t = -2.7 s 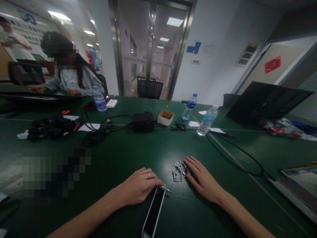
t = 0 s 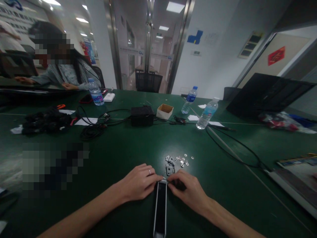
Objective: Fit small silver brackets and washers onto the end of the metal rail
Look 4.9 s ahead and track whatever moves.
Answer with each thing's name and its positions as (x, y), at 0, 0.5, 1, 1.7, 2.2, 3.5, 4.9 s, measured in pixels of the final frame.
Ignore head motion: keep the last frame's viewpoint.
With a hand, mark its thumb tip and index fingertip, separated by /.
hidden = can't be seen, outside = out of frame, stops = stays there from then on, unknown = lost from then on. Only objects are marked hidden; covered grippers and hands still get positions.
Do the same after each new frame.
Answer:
small silver washer: hidden hidden (181, 162) (171, 183) (170, 182) hidden hidden
small silver washer: hidden hidden hidden hidden hidden (184, 163) (170, 183)
right hand: (171, 184)/(168, 182) (182, 161)/(178, 157) (181, 164)/(179, 165) (175, 185)/(173, 186) (176, 185)/(172, 184) (186, 164)/(184, 164) (173, 187)/(172, 183)

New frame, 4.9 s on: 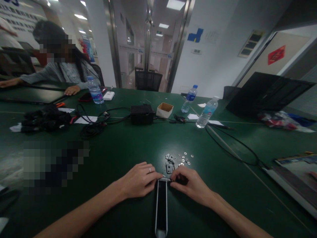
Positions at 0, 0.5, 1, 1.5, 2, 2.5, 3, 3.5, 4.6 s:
small silver washer: hidden hidden hidden hidden hidden (185, 162) (174, 179) (172, 180) (168, 180)
right hand: (172, 185)/(172, 181) (168, 184)/(169, 181) (171, 182)/(169, 181) (184, 168)/(180, 166) (187, 162)/(183, 159) (187, 163)/(185, 163) (178, 179)/(177, 181) (176, 181)/(175, 182) (171, 183)/(170, 182)

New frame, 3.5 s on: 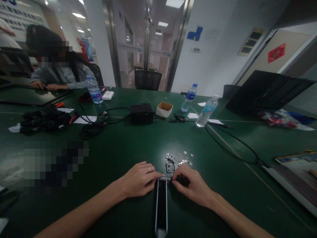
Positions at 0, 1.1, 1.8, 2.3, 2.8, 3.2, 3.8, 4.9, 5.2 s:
small silver washer: hidden hidden hidden (183, 161) (184, 162) (187, 172) (171, 179) (169, 179) (168, 179)
right hand: (176, 180)/(174, 181) (171, 182)/(170, 181) (180, 172)/(177, 169) (187, 163)/(184, 160) (187, 163)/(184, 163) (189, 169)/(188, 170) (175, 181)/(175, 183) (174, 182)/(172, 180) (171, 183)/(169, 180)

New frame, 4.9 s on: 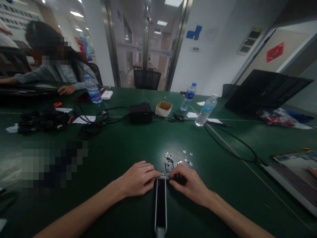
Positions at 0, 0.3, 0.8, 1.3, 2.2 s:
right hand: (173, 181)/(171, 180) (170, 182)/(169, 179) (190, 163)/(189, 162) (183, 164)/(180, 162) (189, 160)/(187, 161)

